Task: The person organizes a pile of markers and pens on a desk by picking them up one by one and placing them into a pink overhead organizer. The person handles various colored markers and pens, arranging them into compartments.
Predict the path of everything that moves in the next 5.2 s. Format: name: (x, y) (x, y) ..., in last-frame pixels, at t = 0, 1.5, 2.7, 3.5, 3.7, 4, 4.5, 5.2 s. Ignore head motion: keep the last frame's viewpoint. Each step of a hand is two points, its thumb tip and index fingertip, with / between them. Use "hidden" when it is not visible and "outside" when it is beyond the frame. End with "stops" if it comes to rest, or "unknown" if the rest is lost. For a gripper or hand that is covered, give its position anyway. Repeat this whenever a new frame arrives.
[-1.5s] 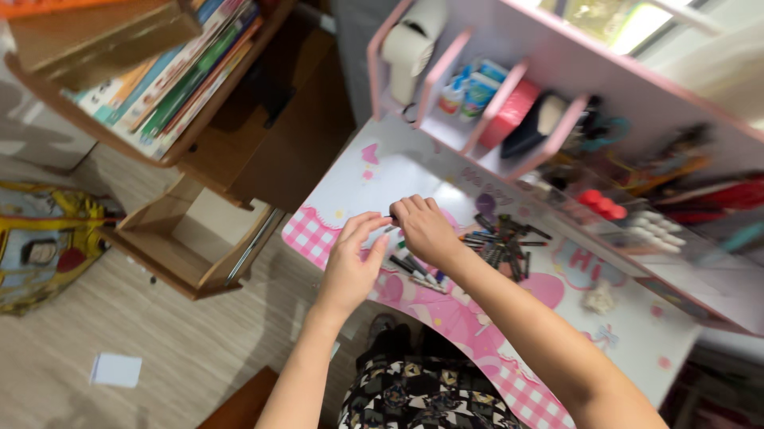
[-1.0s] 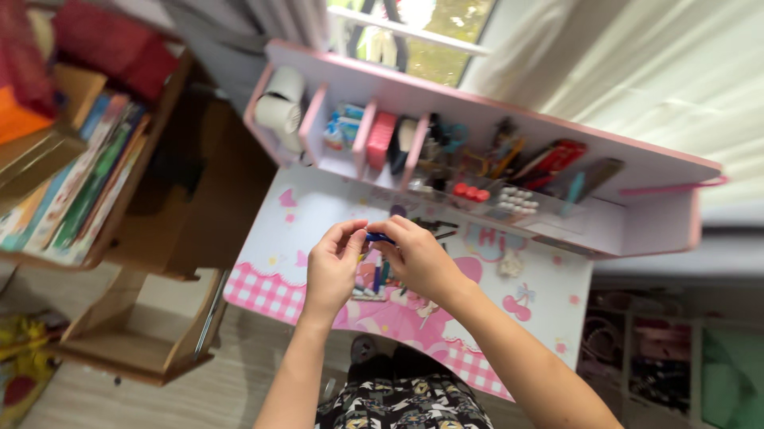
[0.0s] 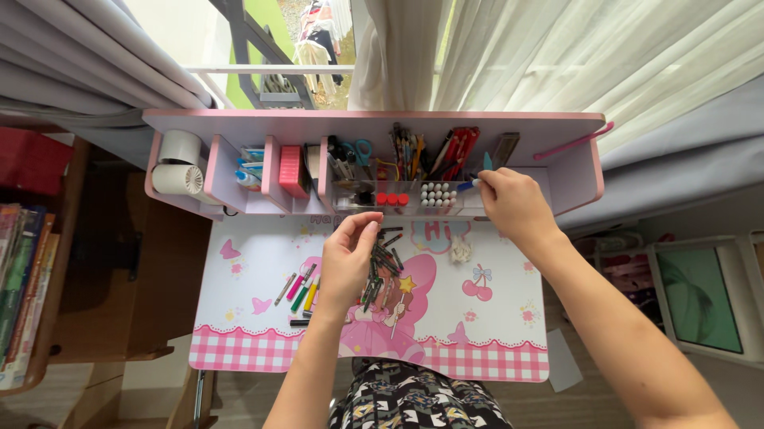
pink marker: (298, 285) hidden hidden (345, 259) (372, 240) (423, 223) (473, 200) (466, 201)
gray crayon: (285, 288) hidden (266, 308) (244, 285) stops
left hand: (374, 225)/(380, 216) (287, 263)/(294, 252) (184, 377)/(193, 363) (290, 280)/(297, 272) (324, 256)/(330, 247) (388, 238)/(391, 228) (397, 224)/(400, 214) (372, 230)/(376, 221)
right hand: (479, 182)/(480, 176) (401, 223)/(391, 209) (286, 301)/(282, 300) (304, 293)/(299, 275) (365, 267)/(362, 250) (438, 232)/(431, 217) (482, 199)/(483, 191) (485, 206)/(471, 190)

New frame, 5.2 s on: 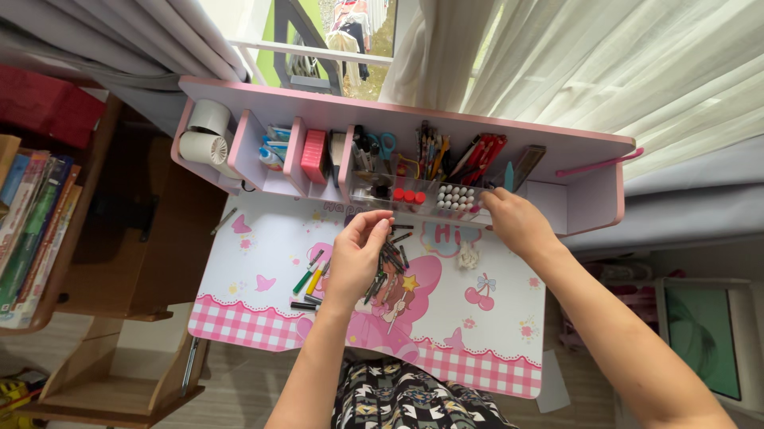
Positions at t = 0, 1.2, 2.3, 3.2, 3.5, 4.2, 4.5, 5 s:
yellow marker: (315, 279) (315, 279) (284, 294) (366, 268) (416, 253) (480, 197) (474, 197) hidden
left hand: (385, 222)/(390, 214) (249, 285)/(260, 273) (215, 314)/(224, 304) (341, 269)/(345, 260) (392, 261)/(393, 247) (372, 241)/(376, 232) (367, 238)/(372, 229) (362, 237)/(367, 228)
right hand: (497, 214)/(485, 197) (356, 285)/(354, 272) (294, 294)/(282, 286) (379, 284)/(374, 266) (443, 263)/(437, 250) (488, 198)/(488, 192) (485, 198)/(481, 192) (484, 201)/(476, 190)

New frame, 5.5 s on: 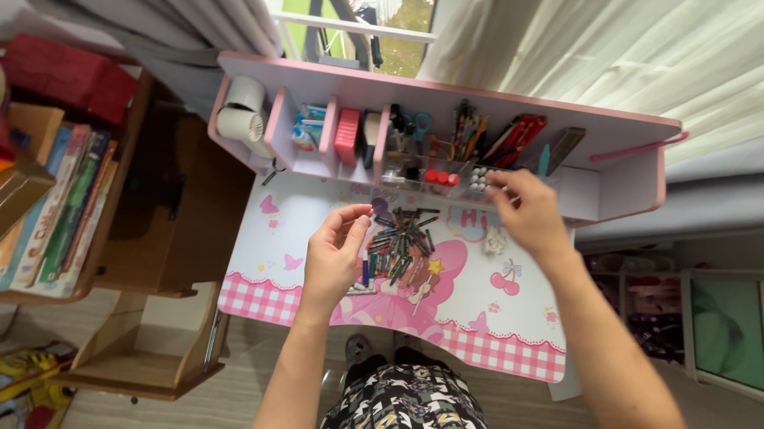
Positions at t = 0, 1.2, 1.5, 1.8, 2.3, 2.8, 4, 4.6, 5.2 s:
green marker: hidden (326, 263) (315, 251) (347, 230) (493, 187) (513, 171) hidden hidden hidden
left hand: (365, 219)/(369, 210) (232, 314)/(238, 301) (240, 304)/(247, 291) (289, 274)/(293, 260) (372, 233)/(377, 222) (388, 216)/(391, 205) (325, 256)/(333, 243) (284, 294)/(293, 281) (284, 299)/(294, 287)
right hand: (490, 190)/(489, 177) (331, 263)/(324, 257) (318, 259)/(315, 251) (353, 242)/(353, 232) (515, 187)/(516, 176) (526, 168)/(524, 162) (444, 254)/(440, 240) (350, 295)/(345, 284) (341, 295)/(342, 283)

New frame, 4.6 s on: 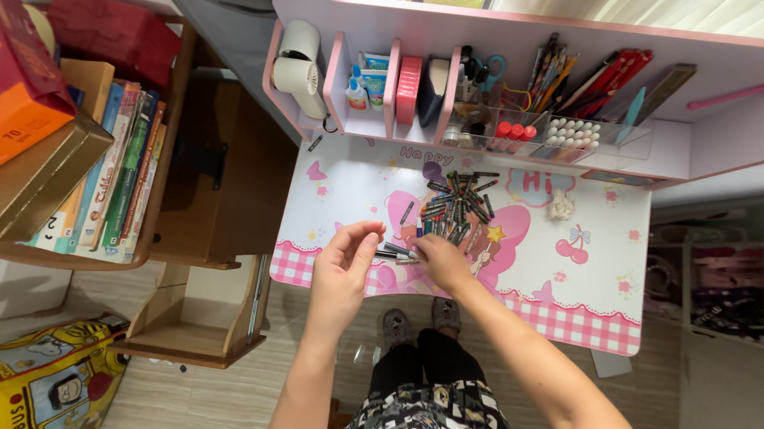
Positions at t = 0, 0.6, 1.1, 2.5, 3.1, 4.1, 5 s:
gray marker: (399, 250) (393, 243) (422, 231) (602, 134) (595, 138) hidden hidden
left hand: (374, 239)/(380, 227) (371, 247)/(378, 235) (428, 242)/(425, 217) (551, 181)/(548, 162) (539, 182)/(535, 164) (445, 234)/(446, 217) (353, 277)/(354, 262)
right hand: (417, 253)/(411, 242) (405, 254)/(405, 242) (441, 248)/(441, 234) (616, 132)/(614, 123) (609, 135)/(604, 127) (549, 190)/(548, 176) (398, 258)/(397, 252)

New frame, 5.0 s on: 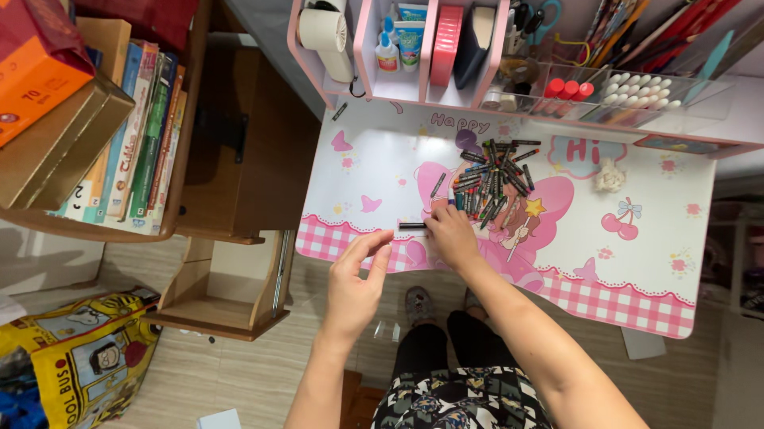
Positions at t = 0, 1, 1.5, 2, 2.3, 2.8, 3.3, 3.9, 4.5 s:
black marker: (414, 225) (612, 153) outside (713, 75) (703, 70) (694, 78) hidden hidden hidden
left hand: (389, 248)/(390, 232) (559, 189)/(560, 171) (616, 147)/(616, 126) (610, 146)/(610, 129) (602, 147)/(601, 128) (607, 144)/(606, 126) (587, 150)/(588, 129) (470, 180)/(471, 161) (371, 210)/(372, 193)
right hand: (429, 232)/(428, 225) (633, 168)/(640, 153) outside (717, 73)/(710, 65) (709, 72)/(699, 63) (707, 83)/(692, 66) (709, 95)/(699, 74) (486, 193)/(491, 172) (444, 193)/(455, 188)

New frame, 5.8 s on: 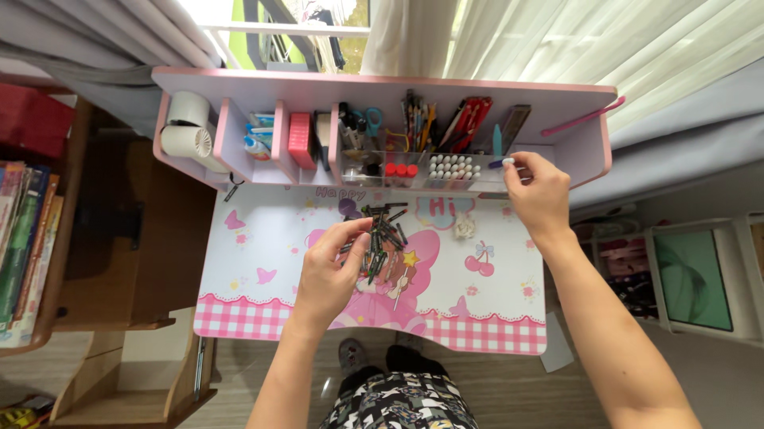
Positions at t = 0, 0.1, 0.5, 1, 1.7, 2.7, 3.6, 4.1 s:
teal marker: (345, 272) (345, 272) (345, 272) (345, 272) (345, 272) (348, 280) (445, 209) (529, 176)
left hand: (367, 237)/(369, 221) (373, 232)/(375, 216) (383, 218)/(384, 203) (383, 217)/(384, 201) (336, 249)/(338, 234) (282, 302)/(285, 286) (376, 243)/(379, 227) (407, 212)/(408, 194)
right hand: (507, 162)/(511, 156) (503, 157)/(507, 152) (482, 159)/(484, 154) (493, 161)/(485, 157) (431, 221)/(430, 209) (357, 289)/(360, 280) (462, 218)/(458, 213) (544, 181)/(545, 171)

